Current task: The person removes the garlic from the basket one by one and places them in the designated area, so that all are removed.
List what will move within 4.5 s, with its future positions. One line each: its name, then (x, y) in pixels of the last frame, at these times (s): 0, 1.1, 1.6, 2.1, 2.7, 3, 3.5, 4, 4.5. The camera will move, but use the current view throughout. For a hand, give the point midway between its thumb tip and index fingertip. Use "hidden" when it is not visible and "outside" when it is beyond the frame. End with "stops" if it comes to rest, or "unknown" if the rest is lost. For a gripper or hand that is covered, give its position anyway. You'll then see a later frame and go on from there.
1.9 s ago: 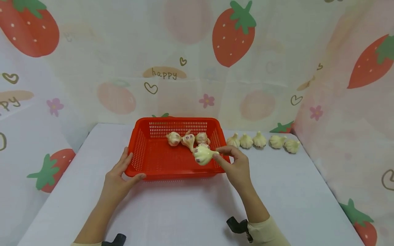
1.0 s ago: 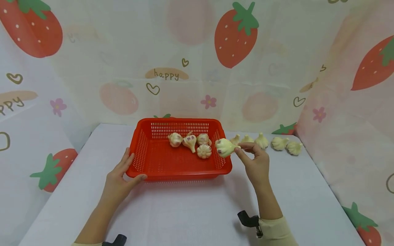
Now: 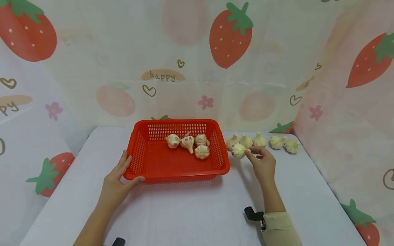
white garlic bulb: (238, 151) (237, 161) stops
right hand: (242, 148) (237, 152) (236, 151) (238, 146) (228, 147) (218, 149) (203, 132) (179, 122) (176, 125)

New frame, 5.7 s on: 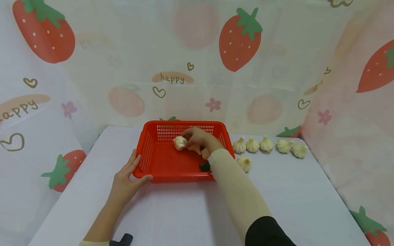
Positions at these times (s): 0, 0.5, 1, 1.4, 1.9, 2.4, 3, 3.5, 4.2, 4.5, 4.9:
white garlic bulb: (180, 143) (178, 143) (175, 145) (171, 145) (168, 140) (169, 134) (172, 137) (189, 142) (219, 149) (229, 150) (241, 148)
right hand: (181, 139) (178, 141) (178, 144) (178, 143) (174, 135) (175, 130) (180, 131) (198, 139) (226, 148) (236, 149) (246, 148)

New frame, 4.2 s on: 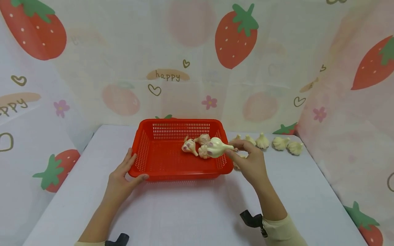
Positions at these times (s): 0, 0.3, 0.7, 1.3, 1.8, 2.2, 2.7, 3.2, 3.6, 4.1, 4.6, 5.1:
white garlic bulb: (215, 148) (226, 148) (238, 146) (255, 145) (258, 152) (258, 158) stops
right hand: (222, 146) (233, 147) (242, 146) (257, 145) (259, 150) (257, 153) (255, 153) (255, 153) (258, 151) (262, 148) (263, 142) (247, 143)

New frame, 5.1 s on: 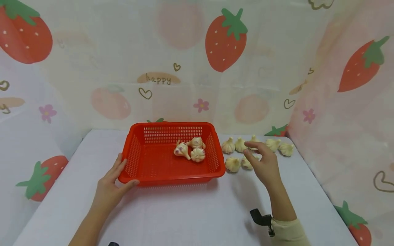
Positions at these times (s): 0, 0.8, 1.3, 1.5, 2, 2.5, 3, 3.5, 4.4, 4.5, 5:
purple-streaked garlic bulb: (181, 150) (181, 150) (181, 150) (181, 150) (181, 150) (181, 150) (181, 150) (180, 150) (178, 150) (176, 150) (170, 149)
right hand: (239, 146) (210, 144) (194, 134) (187, 132) (181, 130) (180, 135) (178, 140) (178, 146) (175, 148) (174, 147) (171, 147)

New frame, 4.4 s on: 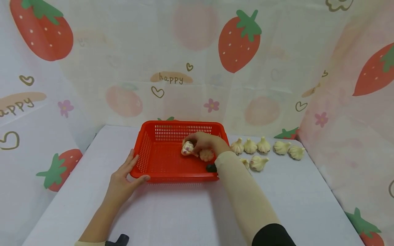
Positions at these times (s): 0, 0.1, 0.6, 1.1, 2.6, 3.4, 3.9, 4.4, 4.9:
purple-streaked garlic bulb: (188, 148) (186, 148) (180, 148) (177, 149) (176, 128) (200, 137) (217, 149) (234, 153) (249, 148)
right hand: (185, 146) (184, 145) (180, 145) (181, 147) (179, 120) (206, 131) (223, 143) (240, 149) (254, 145)

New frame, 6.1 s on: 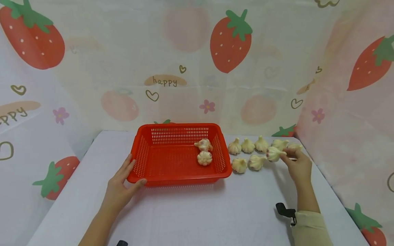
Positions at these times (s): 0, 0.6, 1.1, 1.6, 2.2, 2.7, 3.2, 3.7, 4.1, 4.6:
right hand: (274, 150) (271, 154) (270, 154) (271, 153) (278, 145) (261, 141) (239, 124) (210, 117) (196, 120) (192, 132)

